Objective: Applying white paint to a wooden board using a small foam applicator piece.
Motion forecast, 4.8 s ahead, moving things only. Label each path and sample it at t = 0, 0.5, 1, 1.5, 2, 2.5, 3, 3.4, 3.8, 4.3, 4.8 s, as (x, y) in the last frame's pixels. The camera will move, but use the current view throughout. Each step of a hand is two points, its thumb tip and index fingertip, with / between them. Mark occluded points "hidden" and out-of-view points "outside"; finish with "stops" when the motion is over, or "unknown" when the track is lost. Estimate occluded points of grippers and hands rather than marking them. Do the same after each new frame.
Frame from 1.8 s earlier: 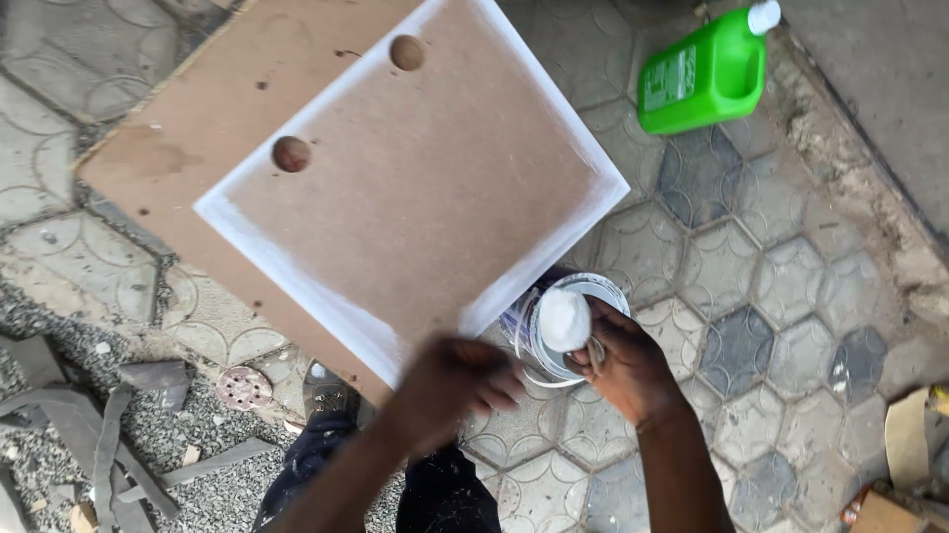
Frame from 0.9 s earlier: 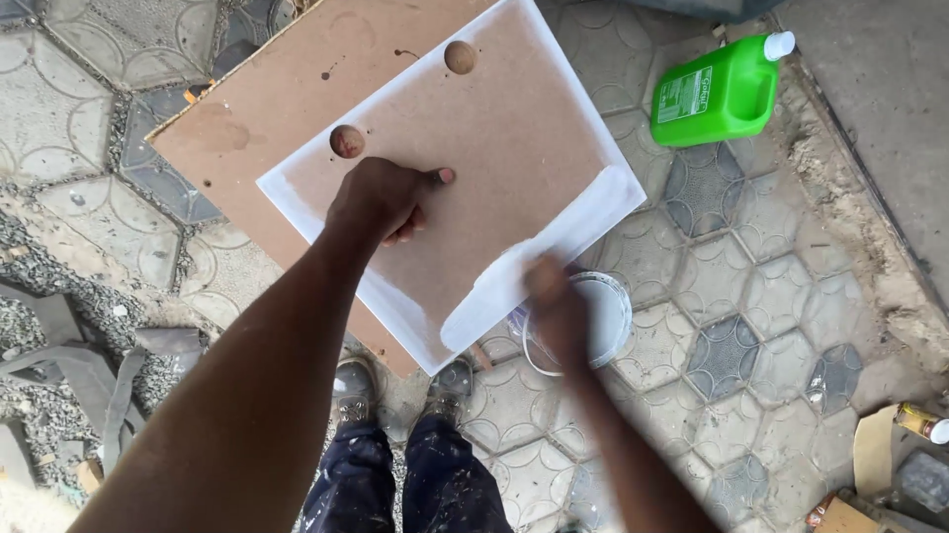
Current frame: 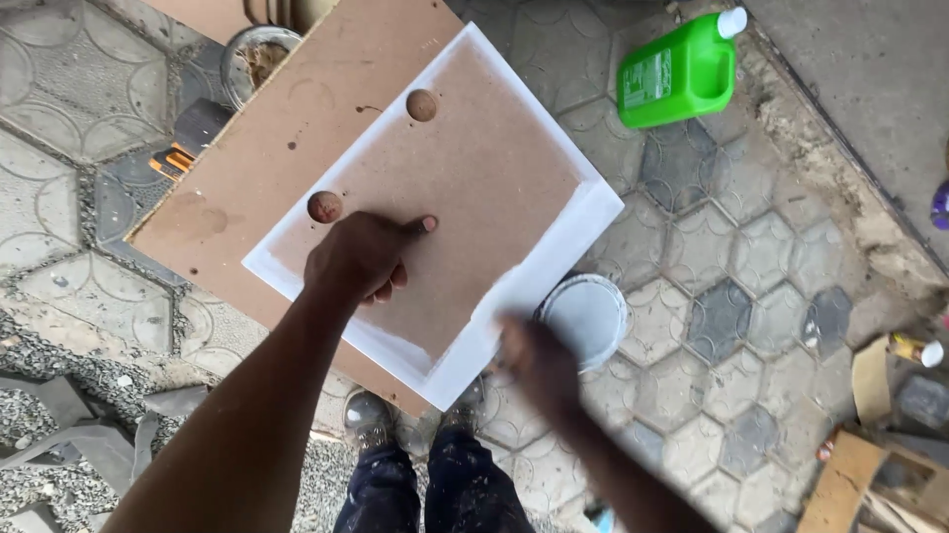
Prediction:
small foam paint applicator: (506, 338) (452, 407) (444, 351) (557, 204) (574, 179) (548, 371) (568, 305) (565, 307) (563, 326) (572, 329) (563, 314)
left hand: (428, 219)/(406, 281) (430, 219)/(407, 281) (428, 219)/(395, 280) (426, 220)/(399, 281) (431, 220)/(399, 280) (408, 222)/(397, 289) (556, 387)/(552, 374) (554, 376)/(542, 354) (530, 367)/(517, 341) (547, 381)/(531, 350) (534, 388)/(516, 370)
right hand: (499, 346)/(500, 325) (448, 422)/(438, 397) (455, 370)/(437, 333) (563, 229)/(561, 227) (581, 173)/(586, 170) (551, 376)/(559, 357) (566, 308)/(560, 299) (567, 306)/(559, 306) (569, 325)/(566, 327) (576, 316)/(580, 328) (558, 317)/(558, 307)

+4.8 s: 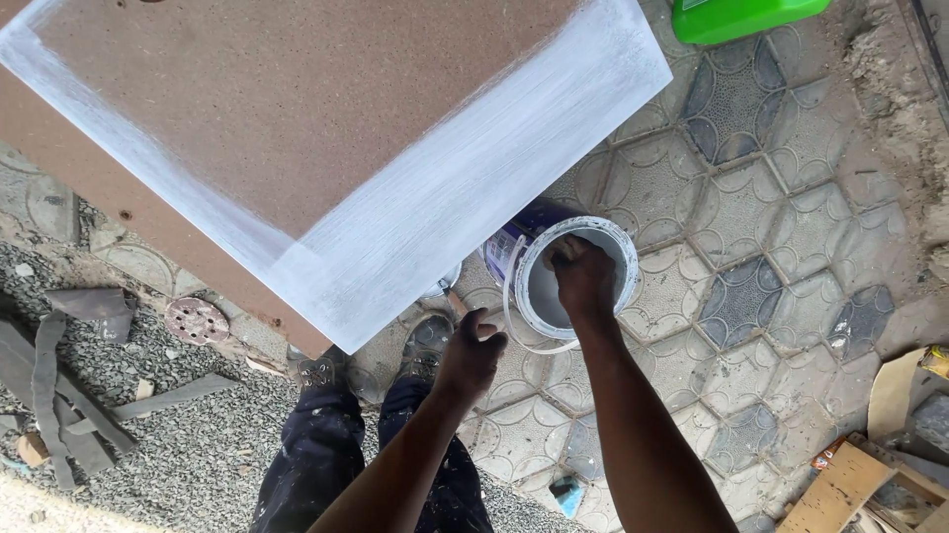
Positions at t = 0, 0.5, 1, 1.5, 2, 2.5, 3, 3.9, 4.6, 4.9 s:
small foam paint applicator: (558, 253) (553, 255) (542, 279) (545, 290) (532, 234) (418, 69) (482, 89) (565, 9) (235, 224) outside
wooden board with two round holes: (338, 59) (338, 59) (338, 59) (338, 59) (338, 59) (348, 56) (350, 41) (359, 34) (365, 42) (365, 51)
left hand: (503, 337)/(485, 314) (502, 336)/(506, 322) (511, 331)/(506, 291) (511, 333)/(509, 292) (352, 266)/(381, 301) outside/(177, 59) outside/(159, 11) outside outside/(123, 1) outside
right hand: (551, 256)/(553, 244) (556, 250)/(552, 251) (555, 275)/(550, 277) (543, 272)/(561, 284) (557, 222)/(523, 199) (420, 61)/(438, 43) (485, 101)/(483, 105) (570, 16)/(571, 3) (245, 267)/(212, 202) outside

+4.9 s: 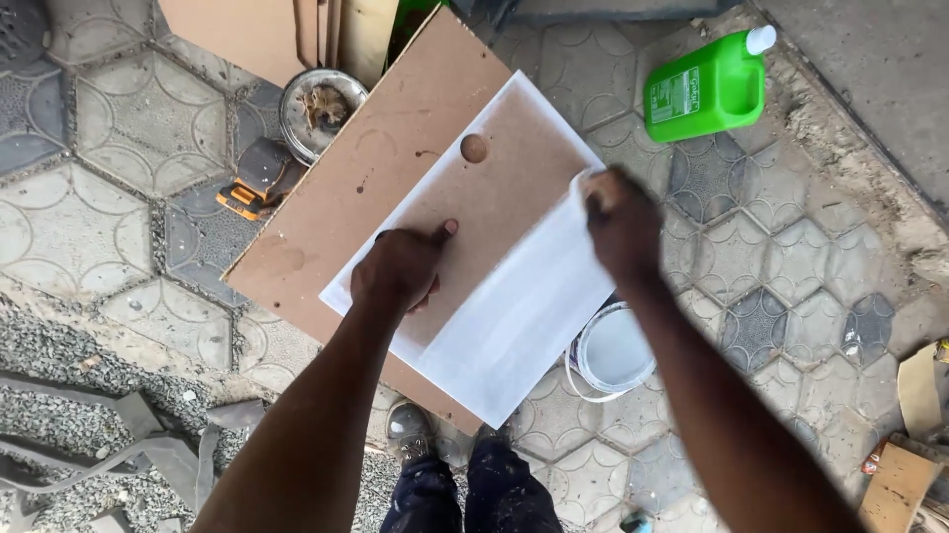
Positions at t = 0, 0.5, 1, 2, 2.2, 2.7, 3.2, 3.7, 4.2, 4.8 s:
small foam paint applicator: (587, 191) (537, 237) (436, 314) (367, 366) (440, 398) (609, 340) (604, 329) (603, 347) (618, 358) (484, 266)
wooden board with two round holes: (494, 253) (494, 255) (495, 247) (491, 257) (486, 254) (463, 245) (463, 245) (463, 245) (463, 245) (496, 260)
left hand: (446, 218)/(440, 285) (434, 208)/(438, 284) (433, 195)/(438, 275) (435, 219)/(408, 243) (440, 239)/(415, 272) (609, 419)/(595, 391) (608, 408)/(587, 373) (588, 395)/(576, 360) (584, 406)/(585, 383) (377, 257)/(305, 177)
right hand: (596, 190)/(591, 183) (543, 243)/(536, 234) (441, 321)/(436, 322) (378, 379)/(365, 357) (445, 397)/(447, 391) (610, 345)/(608, 328) (600, 334)/(595, 333) (615, 345)/(615, 350) (618, 344)/(623, 359) (494, 262)/(486, 255)

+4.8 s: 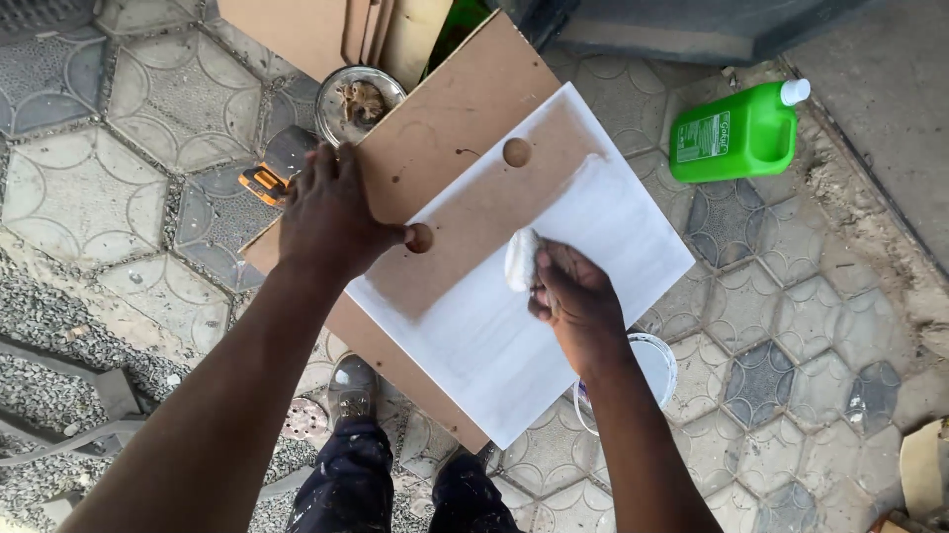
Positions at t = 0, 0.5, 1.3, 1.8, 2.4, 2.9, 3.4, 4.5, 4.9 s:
small foam paint applicator: (522, 261) (489, 271) (606, 160) (565, 167) (390, 293) (443, 251) (398, 277) (501, 217) (502, 274)
left hand: (411, 238)/(347, 146) (417, 236)/(335, 139) (408, 234)/(335, 159) (408, 234)/(328, 158) (405, 231)/(332, 150) (410, 234)/(335, 153) (402, 222)/(339, 155) (405, 222)/(325, 142) (417, 239)/(330, 150)
right hand: (535, 256)/(525, 250) (485, 271)/(481, 264) (610, 159)/(614, 150) (569, 176)/(570, 169) (393, 318)/(382, 291) (447, 253)/(443, 255) (397, 287)/(385, 271) (506, 212)/(507, 206) (509, 274)/(516, 264)

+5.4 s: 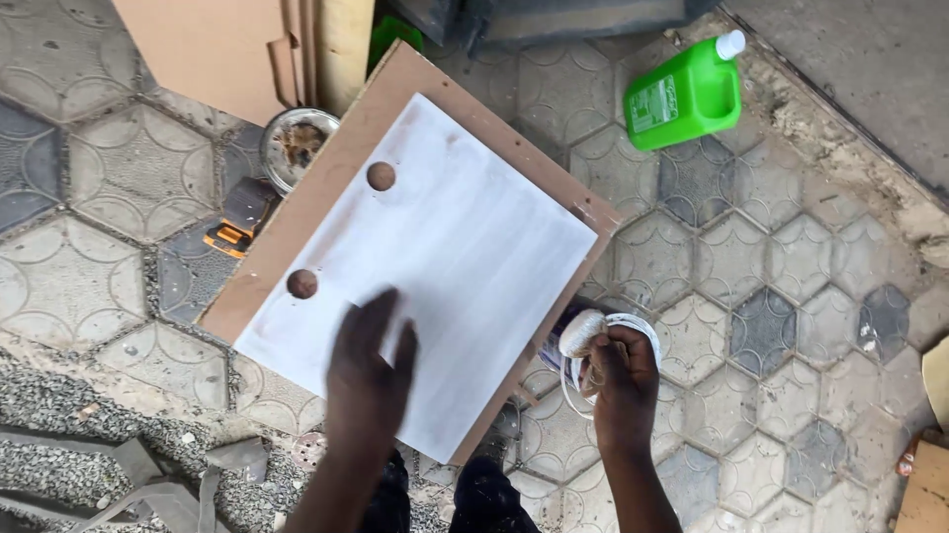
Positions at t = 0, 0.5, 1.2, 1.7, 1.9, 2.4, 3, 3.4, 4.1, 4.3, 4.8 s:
small foam paint applicator: (583, 335) (617, 359) (603, 342) (598, 357) (612, 362) (547, 337) (324, 248) (345, 214) (383, 210) (380, 163) (384, 164)
left hand: (411, 326)/(395, 293) (582, 421)/(585, 403) (583, 412)/(580, 385) (578, 415)/(572, 377) (590, 409)/(598, 400) (304, 303)/(303, 293) (281, 268)/(284, 229) (249, 233)/(273, 237) (213, 203)/(246, 232) (212, 199)/(239, 228) (221, 195)/(239, 226)
right hand: (602, 342)/(605, 340) (618, 363)/(617, 351) (601, 338)/(600, 339) (604, 348)/(608, 357) (616, 341)/(618, 354) (564, 331)/(553, 340) (322, 245)/(329, 225) (341, 213)/(339, 200) (382, 210)/(375, 204) (385, 163)/(383, 155) (390, 161)/(385, 152)

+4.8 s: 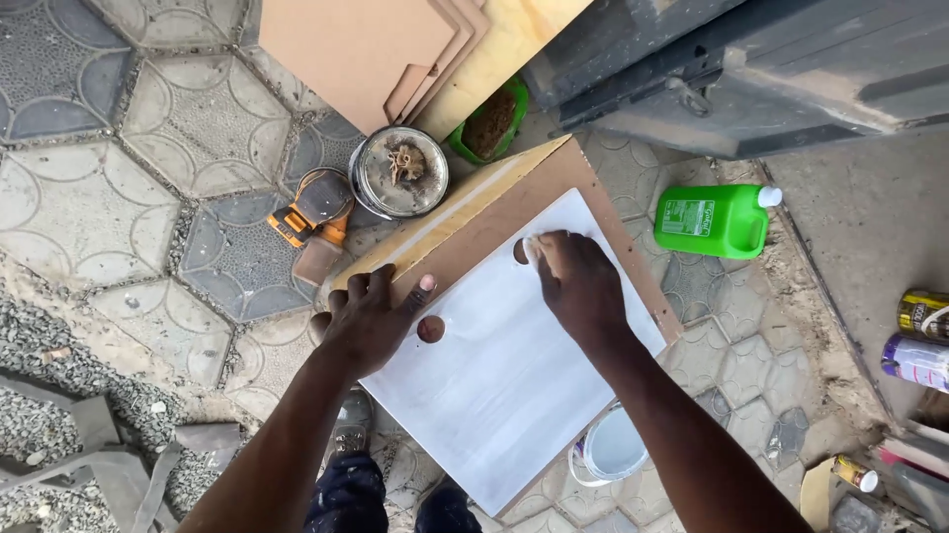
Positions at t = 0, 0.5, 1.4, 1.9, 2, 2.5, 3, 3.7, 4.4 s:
small foam paint applicator: (534, 250) (568, 269) (388, 376) (461, 286) (464, 280) (596, 469) (613, 425) (611, 423) (607, 451)
left hand: (433, 262)/(392, 268) (420, 257)/(389, 267) (407, 248)/(387, 262) (386, 255)/(385, 264) (384, 253)/(381, 259) (514, 482)/(520, 481) (622, 521)/(597, 485) (604, 507)/(582, 474) (589, 475)/(581, 461)
right hand: (540, 249)/(540, 241) (569, 270)/(567, 268) (394, 378)/(388, 371) (470, 285)/(471, 287) (458, 281)/(464, 284) (615, 480)/(621, 449) (610, 427)/(613, 438) (606, 428)/(599, 425) (604, 438)/(614, 453)

